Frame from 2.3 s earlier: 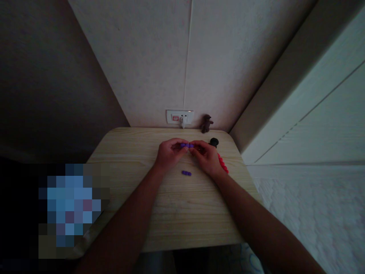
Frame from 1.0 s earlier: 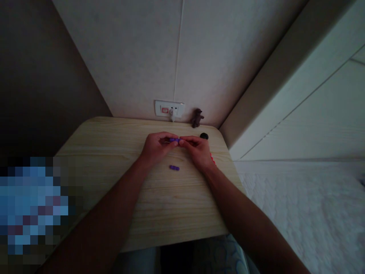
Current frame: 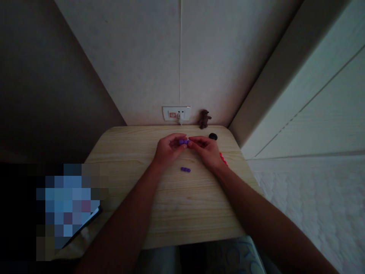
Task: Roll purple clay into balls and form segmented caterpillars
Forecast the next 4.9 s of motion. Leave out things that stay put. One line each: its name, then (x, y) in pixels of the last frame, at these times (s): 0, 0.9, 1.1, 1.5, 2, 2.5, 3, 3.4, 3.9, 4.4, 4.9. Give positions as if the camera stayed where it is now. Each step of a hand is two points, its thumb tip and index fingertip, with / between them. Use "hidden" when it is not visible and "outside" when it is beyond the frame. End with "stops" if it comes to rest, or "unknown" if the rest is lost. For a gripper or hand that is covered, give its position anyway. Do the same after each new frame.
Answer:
segmented purple clay caterpillar: (184, 142) (181, 153) stops
large purple clay lump: hidden (170, 140) (176, 137) (183, 141) (183, 142) (182, 144) (182, 144) (181, 144) (179, 145) stops
left hand: (189, 146)/(186, 137) (171, 141)/(170, 137) (179, 141)/(177, 132) (189, 145)/(187, 136) (188, 143)/(188, 139) (187, 144)/(187, 143) (189, 142)/(191, 138) (189, 142)/(190, 144) (186, 141)/(185, 147) (187, 141)/(188, 144) (188, 140)/(187, 143)
right hand: (188, 144)/(188, 140) (184, 151)/(184, 150) (187, 145)/(186, 139) (188, 145)/(188, 137) (189, 142)/(188, 138) (186, 147)/(185, 142) (189, 143)/(189, 141) (186, 145)/(190, 144) (185, 150)/(183, 144) (185, 147)/(188, 144) (183, 148)/(188, 142)

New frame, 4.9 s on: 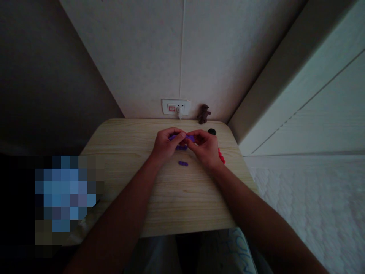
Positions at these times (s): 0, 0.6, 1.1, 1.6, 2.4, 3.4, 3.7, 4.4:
large purple clay lump: (175, 137) (175, 138) (155, 128) (165, 135) stops
small purple clay piece: (191, 139) (192, 139) (199, 130) (201, 133) (203, 138) (198, 137) (195, 136) (189, 138)
left hand: (187, 134)/(186, 137) (189, 137)/(184, 136) (165, 126)/(164, 125) (167, 134)/(170, 133) (169, 132)/(170, 132) (162, 131)/(166, 128) stops
right hand: (182, 141)/(186, 136) (184, 140)/(187, 137) (192, 131)/(195, 129) unknown

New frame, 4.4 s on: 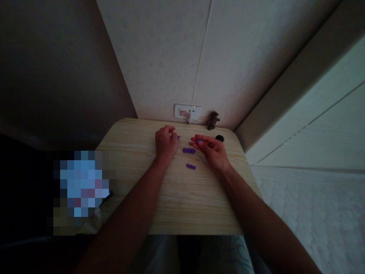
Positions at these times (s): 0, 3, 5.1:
left hand: (172, 134)/(175, 130) (207, 59)/(237, 50) (222, 78)/(236, 67)
right hand: (198, 142)/(196, 136) (207, 93)/(195, 56) (238, 80)/(209, 39)

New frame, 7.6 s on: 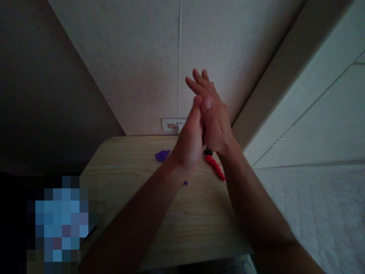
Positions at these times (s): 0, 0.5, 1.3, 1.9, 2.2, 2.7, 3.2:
small purple clay piece: hidden hidden hidden (198, 113) (184, 133) (197, 150) (198, 153)
left hand: (200, 96)/(229, 84) (197, 105)/(222, 96) (207, 99)/(225, 98) (198, 102)/(199, 115) (186, 128)/(189, 129) (166, 136)/(173, 139) (162, 146)/(168, 150)
right hand: (204, 98)/(184, 78) (191, 105)/(168, 92) (204, 101)/(187, 93) (212, 86)/(196, 86) (194, 108)/(187, 103) (191, 154)/(192, 148) (199, 148)/(193, 151)

